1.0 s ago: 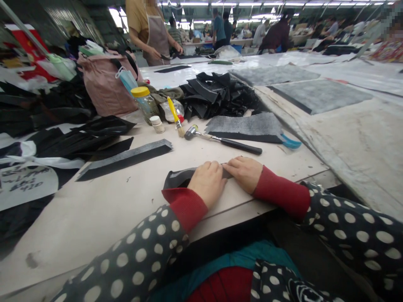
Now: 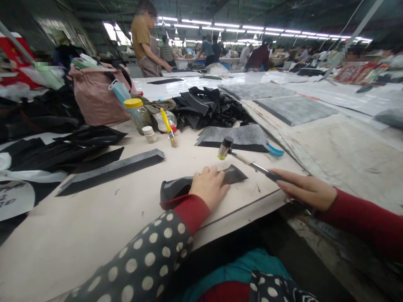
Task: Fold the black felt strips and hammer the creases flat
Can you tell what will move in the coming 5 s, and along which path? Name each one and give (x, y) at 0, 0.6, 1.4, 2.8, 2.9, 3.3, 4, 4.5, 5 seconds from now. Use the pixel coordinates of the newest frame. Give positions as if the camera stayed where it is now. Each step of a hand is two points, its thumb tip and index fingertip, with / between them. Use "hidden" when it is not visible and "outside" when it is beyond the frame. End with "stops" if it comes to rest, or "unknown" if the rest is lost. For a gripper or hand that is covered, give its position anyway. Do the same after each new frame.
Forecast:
small mallet with black grip: (259, 169) (267, 166) (252, 181) (235, 172) (240, 160) (222, 183) (205, 192) (217, 172) (211, 160)
folded black felt strip: (201, 180) (201, 182) (204, 183) (201, 184) (200, 183) (203, 184) (204, 186) (199, 186) (197, 190)
left hand: (229, 185)/(224, 175) (228, 187)/(220, 181) (207, 190)/(205, 184) (186, 194)/(187, 186) (187, 193)/(188, 186) (183, 199)/(187, 189) (181, 209)/(187, 197) (181, 209)/(186, 197) (183, 203)/(184, 201)
right hand: (277, 179)/(266, 169) (292, 188)/(276, 171) (275, 197)/(261, 182) (264, 193)/(249, 174) (261, 193)/(249, 171) (249, 198)/(234, 179) (229, 198)/(215, 185) (242, 198)/(227, 178) (229, 162)/(221, 154)

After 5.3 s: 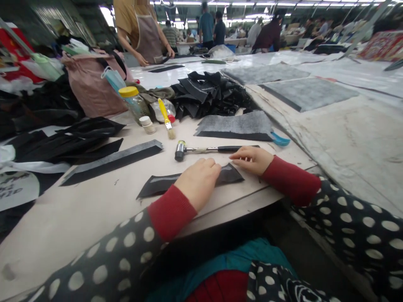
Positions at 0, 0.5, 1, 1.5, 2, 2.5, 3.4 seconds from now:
folded black felt strip: (189, 180) (189, 181) (192, 179) (186, 183) (193, 164) (200, 69) hidden
left hand: (217, 174)/(218, 174) (221, 170)/(224, 170) (223, 172)/(223, 174) (219, 171)/(217, 170) (209, 153)/(211, 153) (213, 171)/(219, 170) (220, 157)/(222, 157)
right hand: (233, 161)/(228, 160) (233, 169)/(227, 167) (233, 173)/(232, 177) (225, 175)/(224, 169) (216, 151)/(214, 156) (207, 59)/(207, 58) (212, 135)/(212, 136)

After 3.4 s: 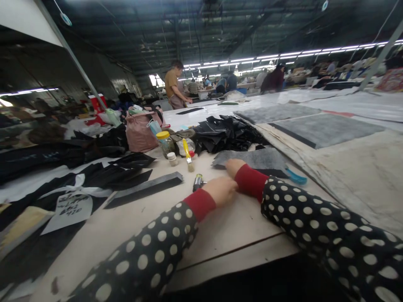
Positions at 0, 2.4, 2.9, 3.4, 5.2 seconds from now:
wide grey and black felt strip: (249, 160) (184, 220) stops
narrow black felt strip: (146, 189) (141, 191) (146, 192) (151, 192) (141, 197)
left hand: (235, 193)/(237, 192) (174, 192)/(175, 189) unknown
right hand: (227, 169)/(228, 170) (230, 175)/(226, 171) (230, 184)/(224, 176) (190, 214)/(188, 207) unknown

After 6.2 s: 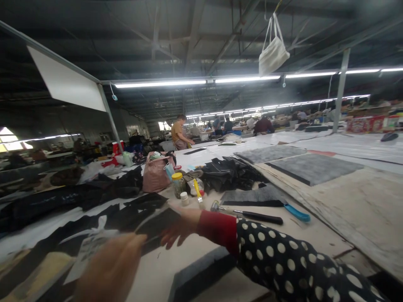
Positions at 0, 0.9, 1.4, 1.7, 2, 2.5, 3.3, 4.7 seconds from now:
wide grey and black felt strip: (205, 270) (205, 270) (205, 270) (205, 270) (205, 270) (205, 270) (205, 270) (210, 251)
narrow black felt strip: (148, 231) (204, 240) (219, 257) (221, 261) (221, 263) (221, 263) (216, 266) (210, 263)
left hand: (144, 248)/(154, 240) (177, 258)/(181, 240) (179, 276)/(181, 256) (180, 283)/(181, 262) (180, 285)/(181, 263) (181, 287)/(182, 264) (183, 287)/(182, 272) (168, 277)/(174, 272)
right hand: (170, 208)/(161, 240) (228, 222)/(227, 223) (240, 238)/(247, 240) (244, 243)/(254, 240) (246, 248)/(260, 246) (245, 248)/(259, 245) (248, 244)/(256, 243) (249, 255)/(245, 253)

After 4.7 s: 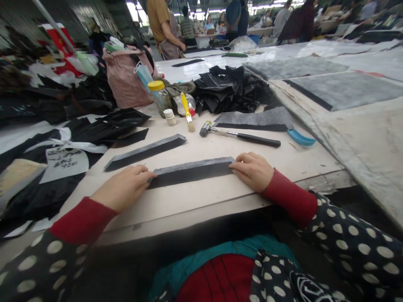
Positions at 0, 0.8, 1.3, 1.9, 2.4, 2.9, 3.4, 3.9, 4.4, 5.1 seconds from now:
left hand: (148, 182)/(157, 179) (212, 193)/(212, 172) (167, 197)/(169, 177) (175, 178)/(175, 175) (227, 167)/(233, 166) (228, 167)/(233, 165) (228, 166)/(232, 165) (225, 166)/(235, 150) (225, 165)/(236, 157) (227, 166)/(231, 163)
right hand: (233, 170)/(230, 168) (234, 171)/(230, 168) (200, 187)/(197, 170) (255, 160)/(250, 158) (242, 156)/(239, 160) (235, 162)/(239, 162) (237, 163)/(229, 162) (235, 165)/(230, 163) (243, 167)/(236, 164) (247, 174)/(239, 171)

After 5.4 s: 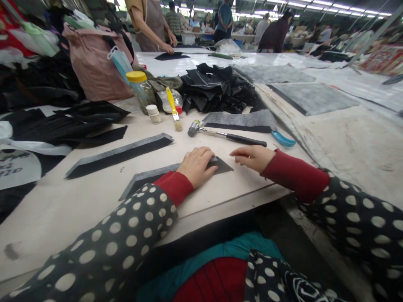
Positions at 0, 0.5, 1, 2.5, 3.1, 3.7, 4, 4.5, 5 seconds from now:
wide grey and black felt strip: (174, 169) (175, 169) (174, 168) (193, 169) (197, 166) (196, 168) (191, 167) (188, 171) (184, 169)
narrow black felt strip: (174, 175) (175, 175) (176, 174) (198, 172) (198, 171) (196, 173) (191, 174) (188, 176) (183, 176)
left hand: (216, 168)/(216, 159) (213, 165)/(212, 158) (210, 160)/(212, 156) (205, 158)/(211, 157) (200, 159)/(207, 159) (192, 162)/(200, 164) (181, 164)/(190, 161) (180, 166)/(188, 166) (164, 170)/(175, 166)
right hand: (234, 160)/(228, 161) (216, 159)/(218, 161) (219, 152)/(217, 156) (224, 156)/(217, 154) (212, 164)/(217, 163) (206, 165)/(205, 166) (202, 164)/(205, 164) (191, 169)/(194, 170) (189, 168)/(178, 165)

